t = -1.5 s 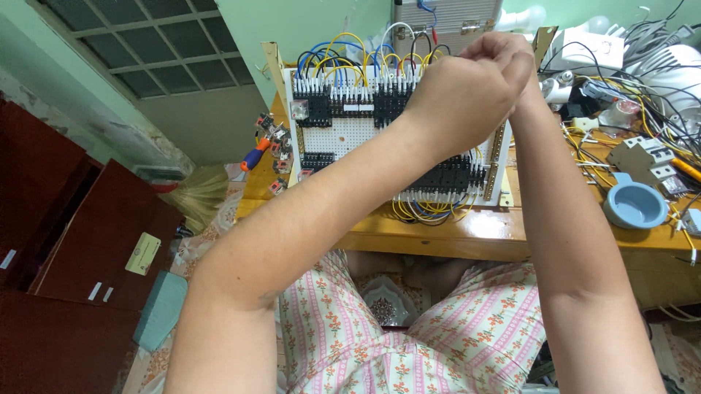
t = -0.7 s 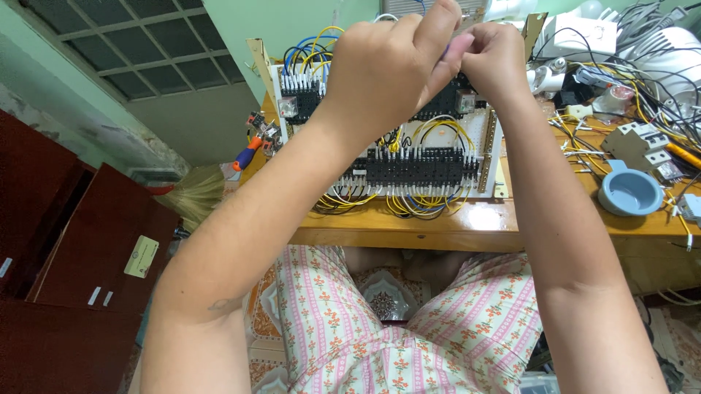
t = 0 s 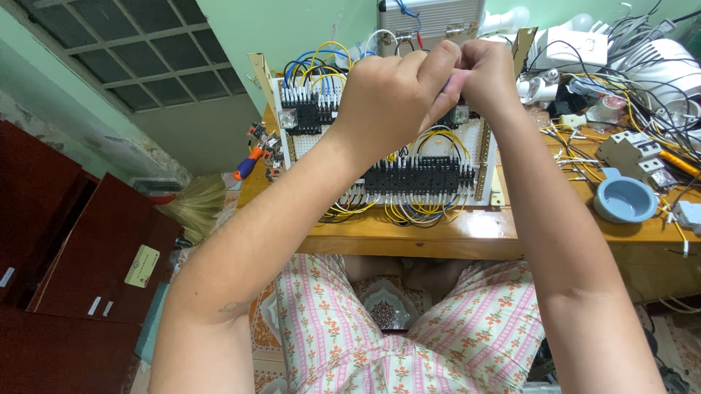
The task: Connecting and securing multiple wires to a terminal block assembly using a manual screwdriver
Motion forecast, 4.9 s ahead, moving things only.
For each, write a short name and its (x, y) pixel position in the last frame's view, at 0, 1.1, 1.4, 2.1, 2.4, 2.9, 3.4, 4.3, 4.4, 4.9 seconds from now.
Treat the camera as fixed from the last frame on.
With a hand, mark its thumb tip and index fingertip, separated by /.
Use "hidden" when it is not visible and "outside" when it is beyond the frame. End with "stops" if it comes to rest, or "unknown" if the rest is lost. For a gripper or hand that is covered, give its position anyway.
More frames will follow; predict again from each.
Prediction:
left hand: (462, 73)/(442, 62) (465, 86)/(458, 58) (462, 109)/(493, 57) (485, 59)/(463, 42) (471, 56)/(445, 45) (441, 86)/(422, 71) (425, 91)/(406, 83) (452, 79)/(433, 76) (455, 78)/(436, 71) (463, 76)/(441, 72)
right hand: (456, 77)/(471, 76) (458, 72)/(452, 65) (458, 53)/(457, 53) (468, 67)/(480, 69) (458, 66)/(452, 68) (446, 75)/(443, 63) (438, 81)/(444, 67) (442, 69)/(444, 70) (446, 70)/(445, 70) (448, 70)/(444, 71)

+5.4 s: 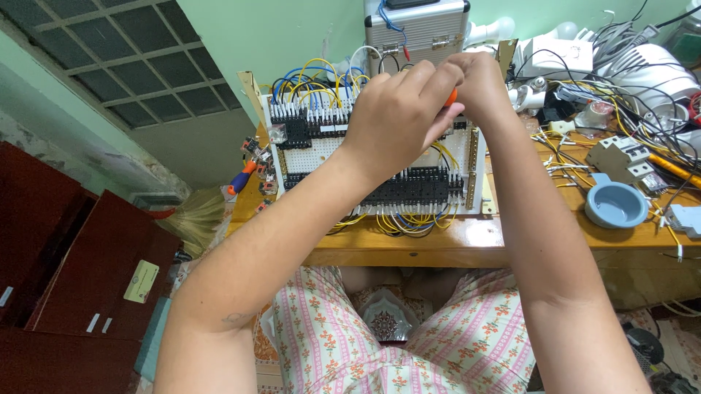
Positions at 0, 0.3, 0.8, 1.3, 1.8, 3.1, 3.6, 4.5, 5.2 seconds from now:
orange and blue screwdriver: (450, 97) (438, 84) (434, 86) (429, 88) (439, 95) (258, 290) (260, 288) (264, 286) (267, 285)
short black wire with white ends: (409, 64) (408, 65) (407, 65) (407, 64) hidden (409, 65) (410, 64) (419, 76) (419, 76)
left hand: (459, 106)/(448, 81) (434, 98)/(467, 73) (433, 107)/(465, 79) (416, 106)/(454, 85) (432, 106)/(440, 78) (276, 296)/(268, 288) (277, 296)/(269, 286) stops
right hand: (446, 89)/(437, 90) (444, 79)/(431, 84) (439, 80)/(429, 83) (444, 85)/(433, 88) (448, 87)/(431, 85) (420, 72)/(425, 85) (422, 83)/(425, 78) (424, 143)/(421, 142) (387, 189)/(395, 164)

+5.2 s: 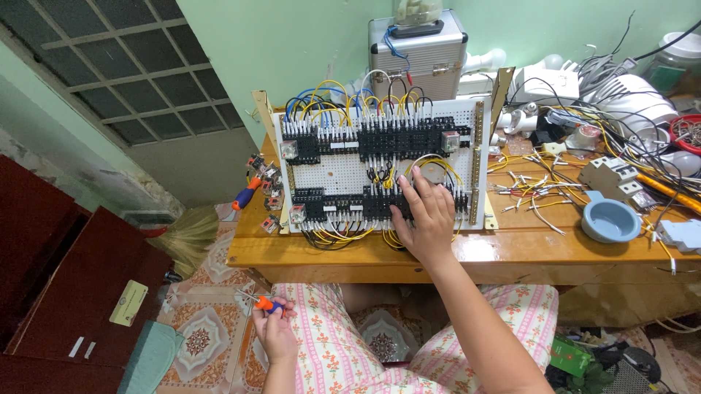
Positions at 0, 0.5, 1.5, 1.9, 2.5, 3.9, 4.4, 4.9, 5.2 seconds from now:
right hand: (392, 205)/(401, 180) (392, 206)/(400, 181) (392, 205)/(405, 177) (394, 186)/(403, 163) (414, 169)/(422, 163) (392, 193)/(392, 193) (392, 174)/(392, 163) (392, 166)/(392, 172) (395, 172)/(392, 173)

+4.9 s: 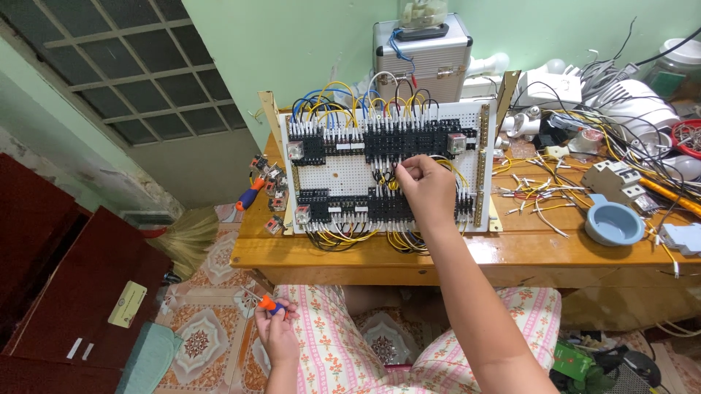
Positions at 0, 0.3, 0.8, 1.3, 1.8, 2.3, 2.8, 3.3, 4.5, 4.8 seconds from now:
orange and blue screwdriver: (269, 304) (270, 304) (268, 306) (306, 307) (347, 198) (389, 161) hidden hidden hidden hidden
left hand: (282, 312)/(274, 303) (282, 313)/(273, 302) (281, 314)/(272, 303) (310, 316)/(302, 302) (338, 205)/(327, 193) (397, 167)/(388, 151) (425, 165)/(436, 153) (420, 169)/(422, 154) (416, 162)/(425, 129) (416, 161)/(431, 133)
right hand: (398, 168)/(399, 174) (401, 173)/(399, 175) (400, 181)/(400, 179) (398, 170)/(399, 177) (398, 176)/(400, 177) (399, 174)/(401, 175) (409, 176)/(411, 183) (408, 179)/(413, 188) (420, 170)/(410, 167) (411, 187)/(409, 182)

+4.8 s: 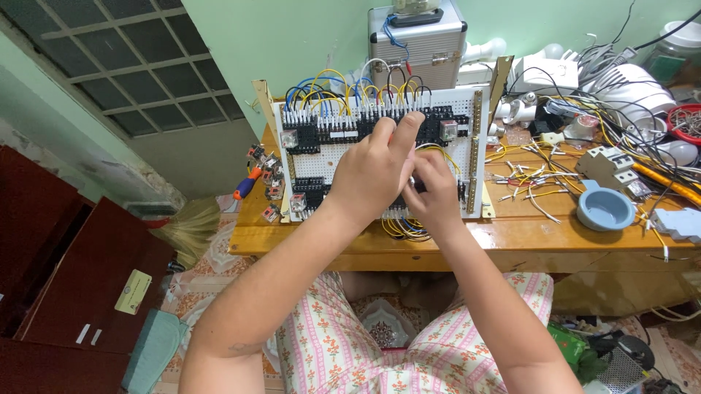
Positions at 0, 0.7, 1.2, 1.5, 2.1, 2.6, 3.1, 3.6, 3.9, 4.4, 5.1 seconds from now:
orange and blue screwdriver: hidden (354, 183) (363, 208) (374, 204) (376, 204) (381, 204) (393, 199) (389, 203) (386, 202) (381, 200) (355, 283)
short yellow wire with white ends: hidden (422, 179) (415, 153) (399, 167) (406, 164) (394, 166) (393, 167) (391, 165) (389, 165) (401, 160) (378, 271)
left hand: (405, 144)/(418, 116) (354, 192)/(348, 168) (366, 214)/(362, 201) (375, 216)/(378, 203) (381, 223)/(387, 211) (386, 224)/(397, 210) (403, 221)/(410, 204) (409, 219)/(400, 197) (407, 215)/(391, 186) (384, 207)/(382, 176) (383, 275)/(382, 271)
right hand: (402, 171)/(401, 167) (400, 176)/(403, 174) (402, 155)/(402, 154) (393, 172)/(399, 158) (397, 175)/(394, 159) (395, 173)/(395, 164) (392, 175)/(392, 164) (392, 175)/(394, 164) (392, 172)/(392, 165) (396, 155)/(397, 151) (392, 271)/(388, 268)

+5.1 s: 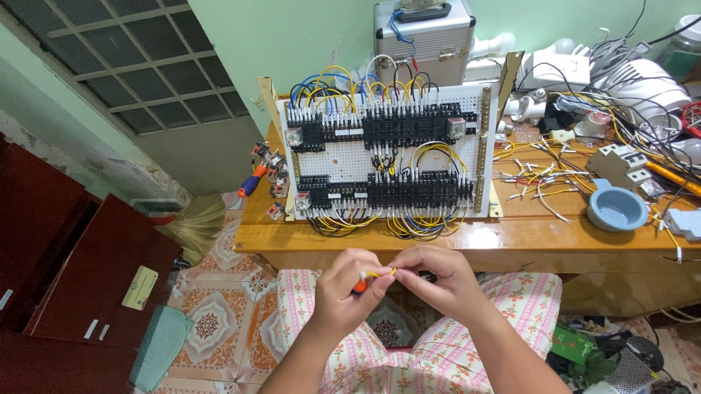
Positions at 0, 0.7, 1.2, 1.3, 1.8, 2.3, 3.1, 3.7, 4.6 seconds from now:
orange and blue screwdriver: (359, 286) (368, 314) (374, 324) (377, 328) (368, 310) (344, 309) (363, 297) (382, 309) (392, 318)
short yellow wire with white ends: (383, 274) (374, 307) (382, 316) (385, 322) (395, 301) (381, 310) (411, 271) (414, 295) (420, 295)
left hand: (388, 278)/(387, 274) (392, 300)/(383, 311) (403, 316)/(397, 316) (405, 322)/(399, 319) (397, 303)/(394, 303) (369, 295)/(368, 305) (392, 289)/(394, 283) (415, 304)/(413, 299) (420, 312)/(415, 315)
right hand: (397, 274)/(393, 270) (397, 310)/(403, 308) (403, 324)/(401, 320) (405, 330)/(401, 325) (412, 306)/(410, 305) (400, 333)/(401, 327) (433, 286)/(437, 280) (420, 299)/(423, 294) (425, 286)/(427, 305)

